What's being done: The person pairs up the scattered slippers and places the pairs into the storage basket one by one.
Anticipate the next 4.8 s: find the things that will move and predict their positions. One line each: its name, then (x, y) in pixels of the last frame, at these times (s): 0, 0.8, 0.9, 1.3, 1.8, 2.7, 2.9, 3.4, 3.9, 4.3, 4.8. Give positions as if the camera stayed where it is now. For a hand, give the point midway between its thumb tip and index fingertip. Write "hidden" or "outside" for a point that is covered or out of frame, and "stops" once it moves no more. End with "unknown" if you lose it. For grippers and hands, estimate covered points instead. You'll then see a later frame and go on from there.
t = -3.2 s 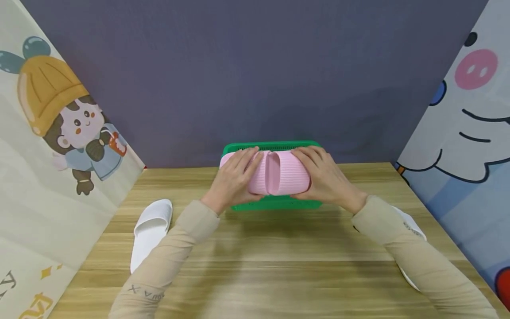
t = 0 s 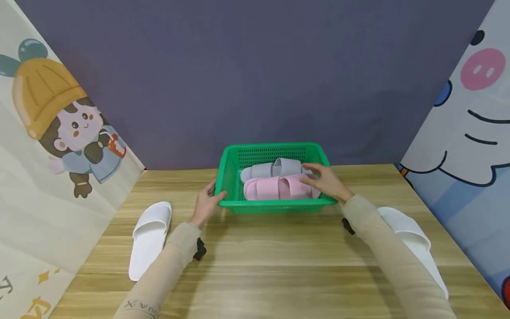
white slipper: (150, 239) (150, 239) (150, 239) (150, 239) (150, 239) (146, 242) (147, 241) (153, 240) (165, 216) (168, 203) (175, 188)
white slipper: (416, 248) (416, 248) (416, 248) (416, 248) (416, 248) (407, 257) (405, 255) (402, 251) (401, 241) (396, 226) (401, 190)
left hand: (221, 185) (222, 184) (220, 183) (184, 180) (152, 204) (151, 222) (156, 222) (154, 225) (156, 213) (154, 203) (159, 189)
right hand: (304, 173) (306, 171) (309, 169) (335, 168) (374, 194) (405, 228) (407, 226) (407, 223) (408, 218) (411, 203) (428, 174)

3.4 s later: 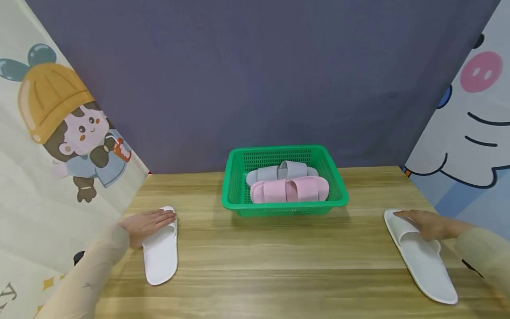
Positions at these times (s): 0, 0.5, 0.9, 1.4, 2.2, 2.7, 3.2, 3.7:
white slipper: (161, 245) (173, 219) (177, 205) (183, 190) (239, 162) (253, 162) (258, 167) (250, 184)
white slipper: (420, 254) (415, 242) (406, 225) (409, 188) (381, 136) (364, 134) (358, 141) (336, 167)
left hand: (160, 229) (163, 217) (161, 207) (166, 192) (223, 168) (238, 168) (246, 171) (244, 182)
right hand: (417, 226) (418, 220) (420, 206) (437, 176) (395, 131) (376, 132) (376, 137) (366, 158)

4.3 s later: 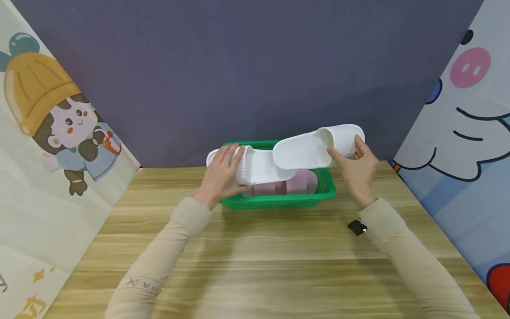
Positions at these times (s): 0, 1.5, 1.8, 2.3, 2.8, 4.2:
white slipper: (319, 148) (298, 151) (297, 151) (290, 154) (283, 154) (269, 159)
left hand: (246, 168) (253, 162) (257, 160) (259, 160) (259, 159) (251, 165)
right hand: (348, 141) (324, 143) (323, 143) (313, 147) (304, 148) (291, 161)

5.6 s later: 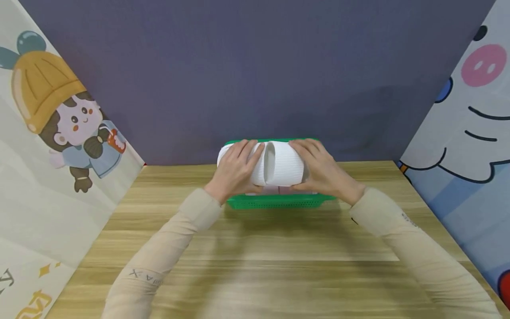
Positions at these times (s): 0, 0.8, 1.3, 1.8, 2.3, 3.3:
white slipper: (257, 163) (266, 155) (280, 154) (291, 156) (290, 151) (273, 150)
white slipper: (277, 163) (285, 157) (299, 158) (309, 161) (307, 154) (288, 151)
left hand: (264, 167) (264, 165) (225, 172) (220, 179) stops
right hand: (293, 168) (300, 162) (315, 163) (326, 165) (323, 158) (298, 149)

